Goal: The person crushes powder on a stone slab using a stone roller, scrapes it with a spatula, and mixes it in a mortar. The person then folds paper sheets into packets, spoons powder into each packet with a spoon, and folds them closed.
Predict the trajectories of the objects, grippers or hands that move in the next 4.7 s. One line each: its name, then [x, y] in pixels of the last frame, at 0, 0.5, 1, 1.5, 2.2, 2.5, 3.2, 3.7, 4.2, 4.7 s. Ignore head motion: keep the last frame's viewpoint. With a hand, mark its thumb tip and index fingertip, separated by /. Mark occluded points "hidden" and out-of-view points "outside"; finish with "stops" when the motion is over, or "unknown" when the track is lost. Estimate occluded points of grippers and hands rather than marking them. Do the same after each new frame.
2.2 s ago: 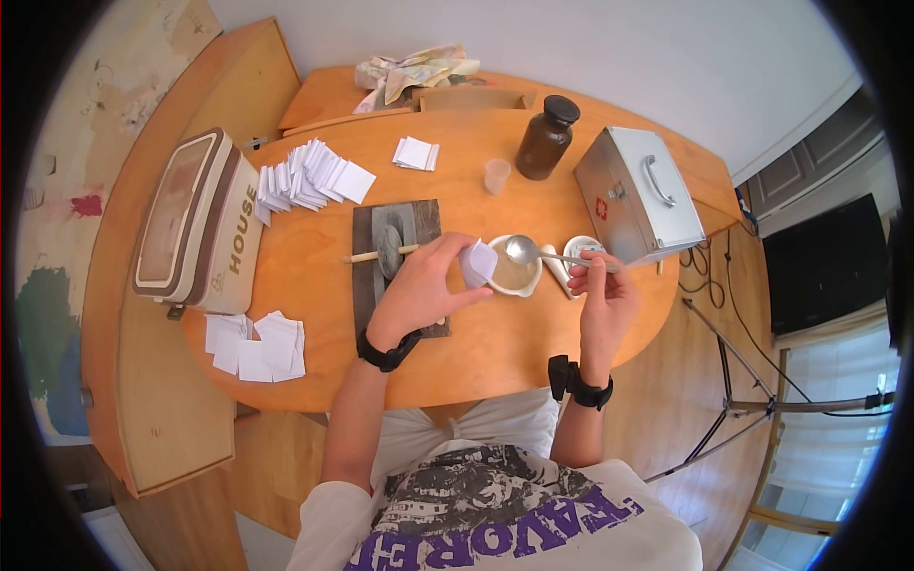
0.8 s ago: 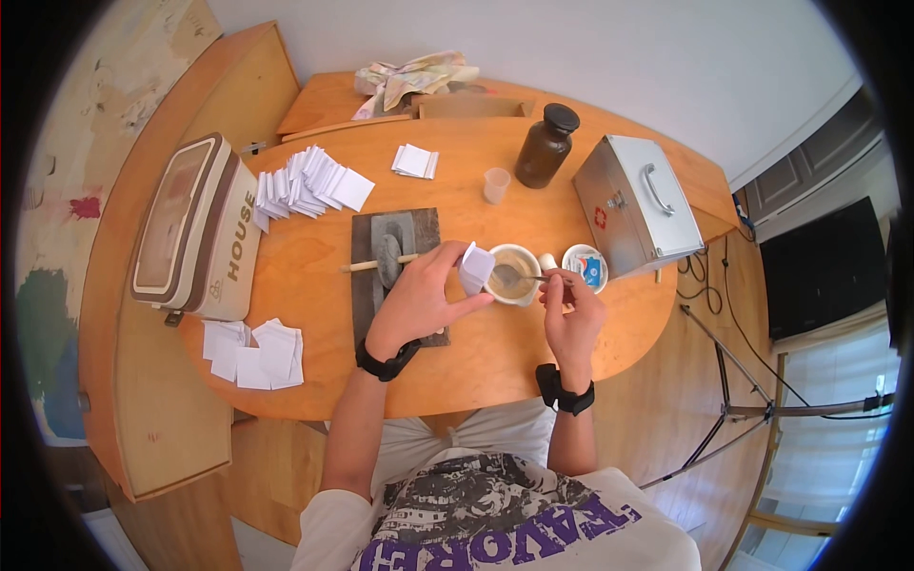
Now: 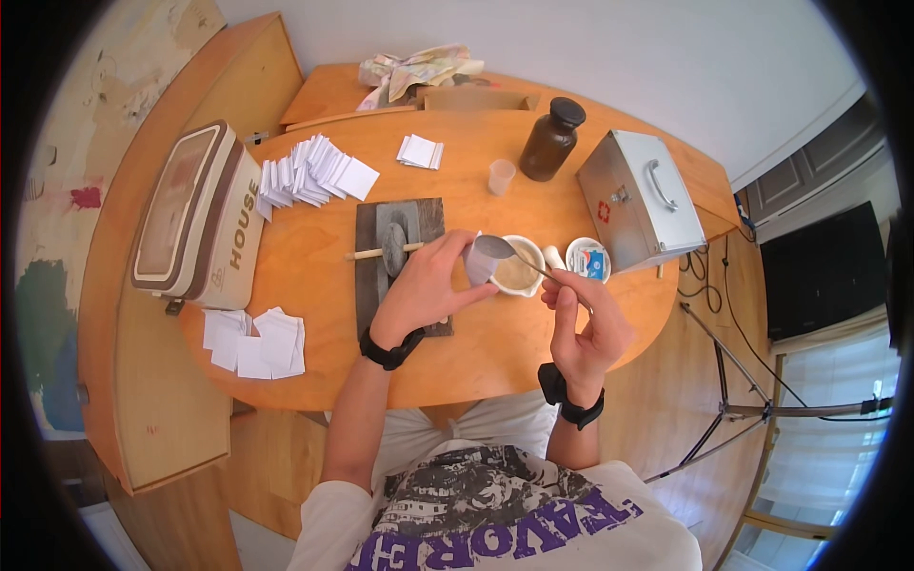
metal spoon: [531, 266] [550, 258] [547, 269] [539, 263] [543, 266] [542, 268] [540, 265] [543, 270] [549, 268] [548, 244]
right hand: [562, 283]/[560, 271] [579, 263]/[575, 256] [581, 265]/[570, 265] [571, 273]/[567, 263] [565, 267]/[563, 260] [563, 267]/[557, 264] [571, 280]/[567, 269] [564, 270]/[561, 263] [574, 261]/[566, 262] [588, 250]/[578, 243]

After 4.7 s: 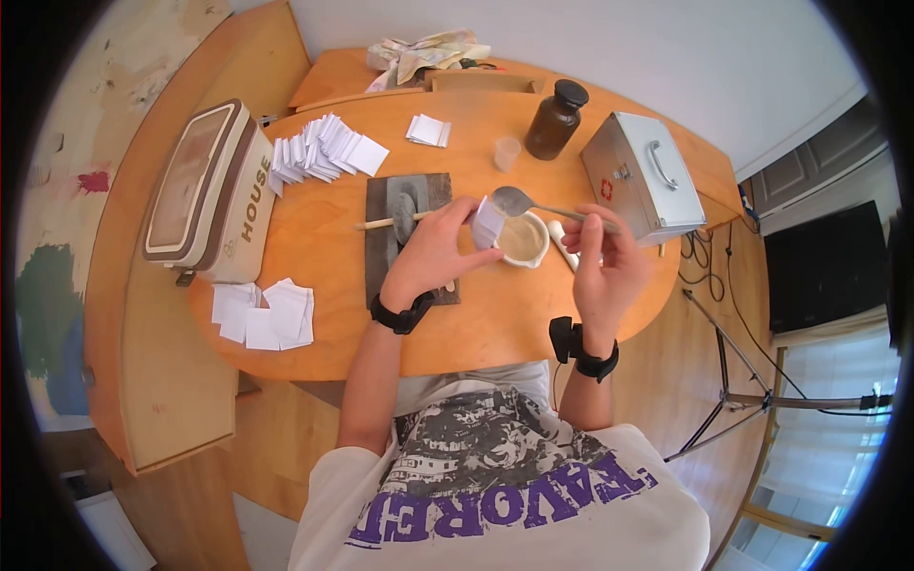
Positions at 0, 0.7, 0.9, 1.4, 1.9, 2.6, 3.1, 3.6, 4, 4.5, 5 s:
metal spoon: [551, 210] [555, 241] [552, 249] [557, 242] [543, 219] [548, 237] [543, 240] [567, 211] [542, 220] [562, 215] [537, 239]
right hand: [589, 215]/[580, 209] [577, 240]/[575, 234] [571, 248]/[568, 243] [589, 236]/[577, 236] [575, 226]/[569, 218] [570, 232]/[566, 229] [571, 231]/[562, 233] [609, 212]/[595, 208] [575, 226]/[568, 219] [596, 225]/[588, 217] [557, 229]/[553, 231]

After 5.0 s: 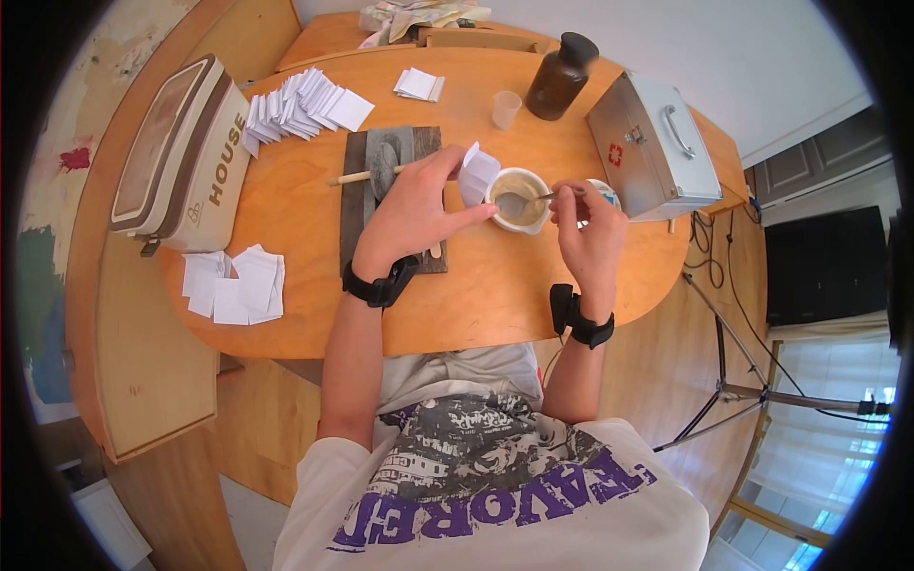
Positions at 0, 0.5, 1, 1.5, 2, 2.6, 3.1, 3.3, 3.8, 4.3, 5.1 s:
metal spoon: [540, 198] [565, 187] [549, 167] [560, 180] [543, 197] [567, 167] [565, 178] [543, 194] [555, 196] [558, 161] [564, 191]
right hand: [563, 187]/[558, 190] [608, 180]/[592, 182] [588, 173]/[578, 167] [593, 180]/[587, 174] [571, 187]/[563, 190] [616, 172]/[601, 165] [601, 180]/[593, 175] [571, 189]/[566, 187] [589, 186]/[577, 189] [609, 168]/[595, 159] [585, 197]/[583, 190]

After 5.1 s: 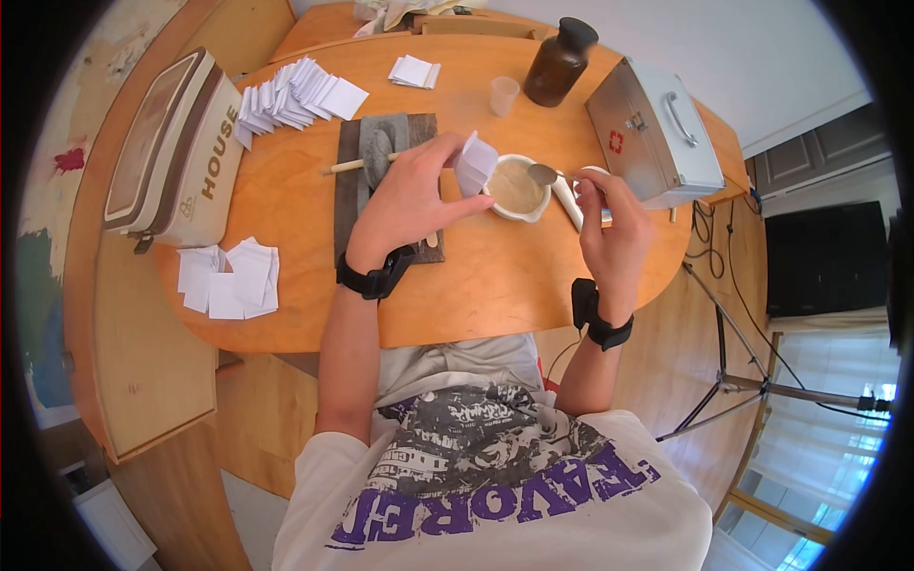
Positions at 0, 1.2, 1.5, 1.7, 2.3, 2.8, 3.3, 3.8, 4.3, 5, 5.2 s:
metal spoon: [564, 177] [545, 180] [567, 174] [579, 160] [539, 165] [544, 184] [560, 178] [548, 157] [546, 183] [576, 156] [556, 152]
right hand: [585, 184]/[583, 176] [571, 181]/[568, 175] [595, 173]/[588, 169] [620, 162]/[606, 158] [574, 175]/[569, 167] [577, 180]/[573, 175] [596, 174]/[584, 174] [587, 166]/[577, 156] [580, 181]/[572, 176] [628, 161]/[611, 156] [607, 160]/[591, 153]

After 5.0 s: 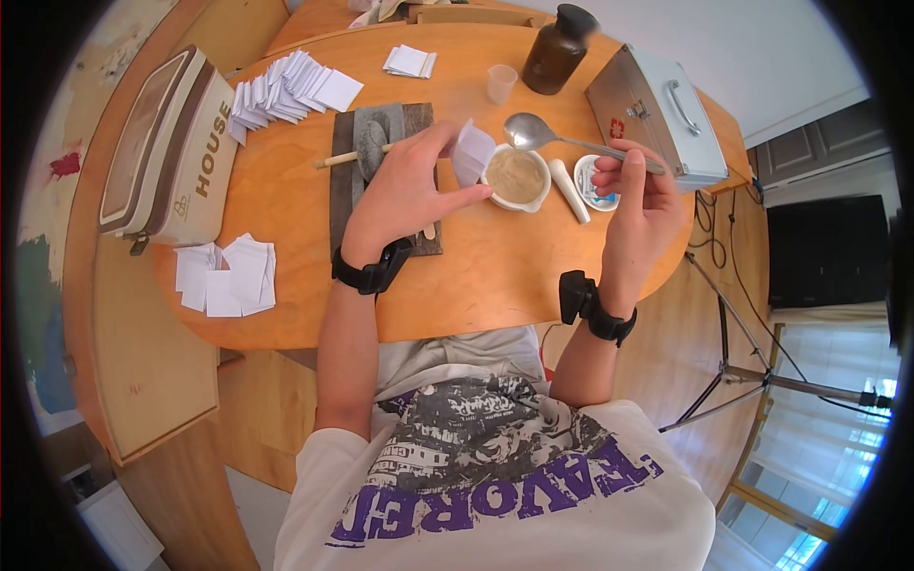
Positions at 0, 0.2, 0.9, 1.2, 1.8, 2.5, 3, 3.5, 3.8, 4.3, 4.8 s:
metal spoon: [577, 144] [555, 141] [571, 163] [577, 163] [566, 165] [541, 155] [539, 178] [581, 152] [544, 152] [556, 172] [555, 179]
right hand: [631, 150]/[612, 145] [609, 148]/[593, 141] [613, 164]/[600, 159] [622, 169]/[611, 161] [611, 162]/[595, 160] [584, 169]/[577, 158] [569, 174]/[563, 170] [628, 155]/[610, 152] [588, 160]/[579, 149] [599, 164]/[586, 163] [585, 183]/[596, 175]

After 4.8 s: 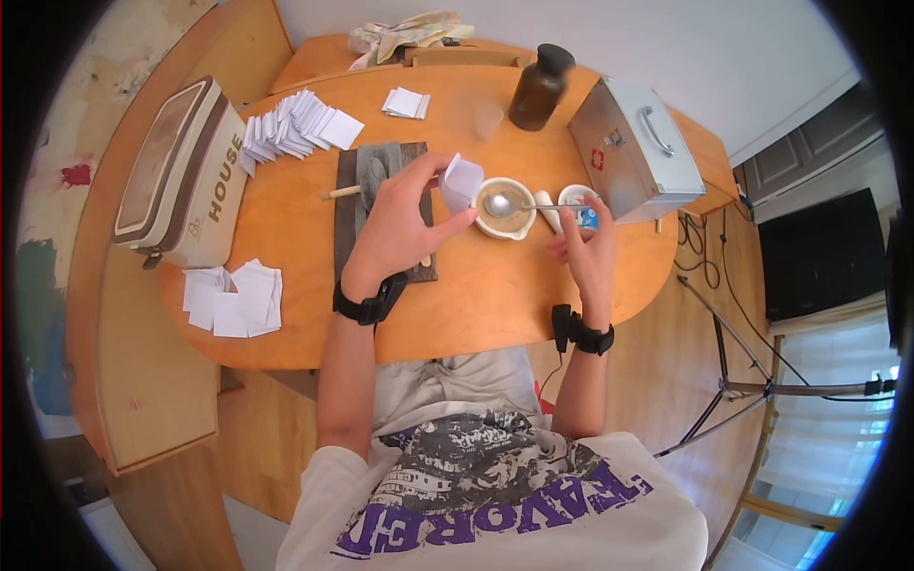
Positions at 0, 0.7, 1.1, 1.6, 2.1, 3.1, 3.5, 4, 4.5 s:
white paper packet: [460, 183] [448, 162] [435, 192] [433, 205] [430, 208] [452, 215] [325, 125] [329, 127] [336, 127]
left hand: [476, 216]/[455, 160] [446, 160]/[464, 139] [405, 161]/[417, 151] [409, 185]/[408, 164] [410, 185]/[410, 173] [424, 195]/[428, 184] [299, 132]/[305, 119] [317, 125]/[319, 111] [328, 142]/[341, 121]
right hand: [566, 210]/[577, 202] [456, 151]/[450, 144] [445, 157]/[434, 145] [447, 175]/[443, 172] [445, 186]/[434, 174] [453, 174]/[450, 172] [490, 156]/[489, 158] [503, 166]/[502, 166] [494, 172]/[493, 172]

